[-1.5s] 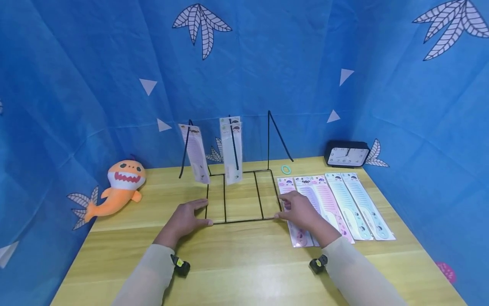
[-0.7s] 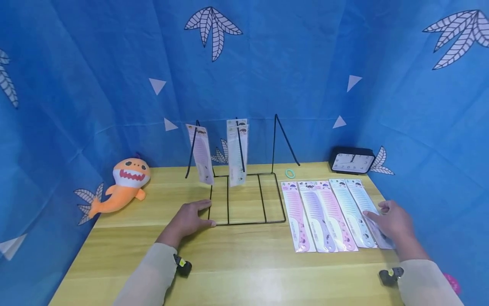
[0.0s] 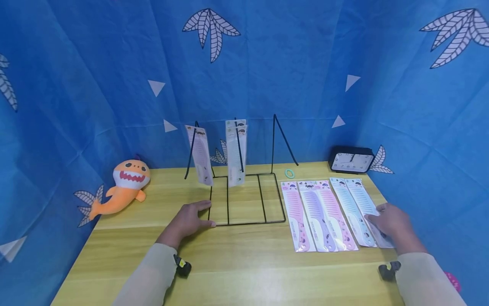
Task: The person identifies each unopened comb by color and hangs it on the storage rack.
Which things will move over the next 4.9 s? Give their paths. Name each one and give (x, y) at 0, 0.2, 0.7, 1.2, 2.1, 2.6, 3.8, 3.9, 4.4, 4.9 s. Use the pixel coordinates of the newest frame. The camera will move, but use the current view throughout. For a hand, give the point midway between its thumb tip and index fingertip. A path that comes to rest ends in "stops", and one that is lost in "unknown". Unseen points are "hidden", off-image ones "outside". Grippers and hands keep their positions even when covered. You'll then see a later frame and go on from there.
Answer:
light blue packaged comb: (369, 212) (369, 212) (370, 212) (369, 210) (345, 175) (314, 188) (246, 200) (245, 201) (244, 197) (241, 177)
right hand: (375, 213) (376, 215) (375, 216) (378, 214) (350, 185) (314, 196) (258, 208) (256, 208) (255, 205) (252, 185)

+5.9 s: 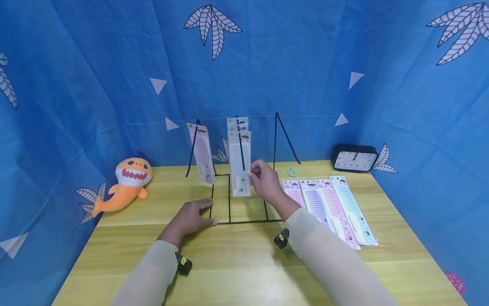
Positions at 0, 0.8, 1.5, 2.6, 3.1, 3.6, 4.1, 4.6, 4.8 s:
light blue packaged comb: (353, 210) (353, 210) (353, 210) (351, 209) (353, 209) (356, 195) (360, 178) (364, 158) (365, 159)
right hand: (251, 172) (252, 169) (255, 175) (354, 209) (357, 213) unknown

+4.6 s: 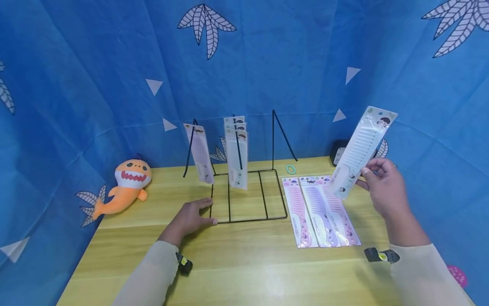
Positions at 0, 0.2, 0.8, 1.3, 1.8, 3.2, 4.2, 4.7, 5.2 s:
light blue packaged comb: (361, 154) (362, 154) (272, 200) (245, 201) (244, 198) (239, 170) (240, 166) stops
right hand: (362, 168) (358, 169) (285, 207) (259, 207) (257, 203) (250, 176) (251, 172) (251, 171) (256, 175)

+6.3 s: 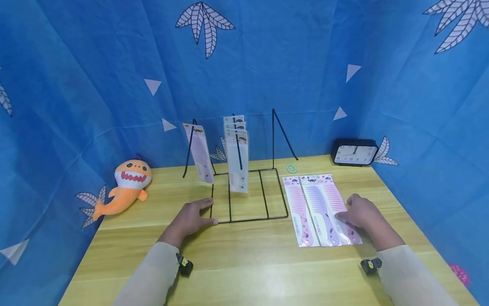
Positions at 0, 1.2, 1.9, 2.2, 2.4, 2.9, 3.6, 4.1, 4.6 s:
pink packaged comb: (339, 208) (343, 206) (345, 200) (340, 184) (333, 173) (323, 176) (297, 191) (292, 188) (286, 175)
right hand: (345, 209) (353, 213) (352, 198) (349, 187) (342, 179) (324, 183) (302, 198) (298, 195) (295, 183)

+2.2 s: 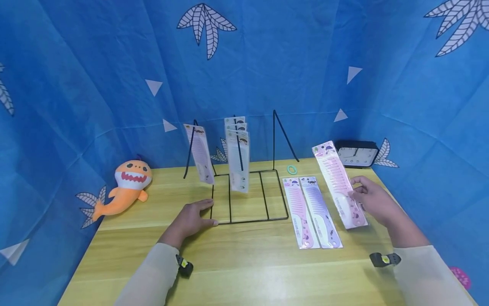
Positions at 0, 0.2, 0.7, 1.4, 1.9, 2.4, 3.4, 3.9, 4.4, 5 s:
pink packaged comb: (340, 185) (334, 175) (323, 177) (297, 192) (292, 189) (287, 176) (275, 148) (275, 146) stops
right hand: (349, 188) (343, 181) (325, 185) (303, 200) (299, 196) (296, 184) (285, 157) (284, 153) stops

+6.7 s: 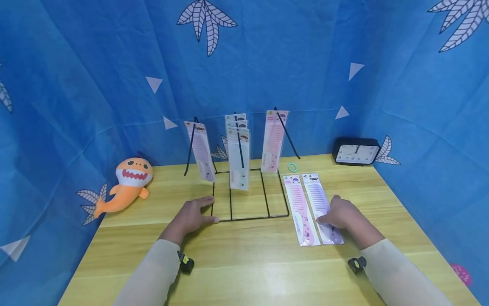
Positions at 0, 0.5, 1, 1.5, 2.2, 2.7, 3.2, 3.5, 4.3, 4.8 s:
purple packaged comb: (322, 208) (322, 206) (327, 205) (335, 179) (292, 191) (236, 197) (215, 192) (214, 192) (209, 173) (205, 165)
right hand: (328, 211) (327, 217) (338, 210) (343, 190) (305, 202) (262, 205) (241, 197) (238, 198) (231, 184) (223, 175)

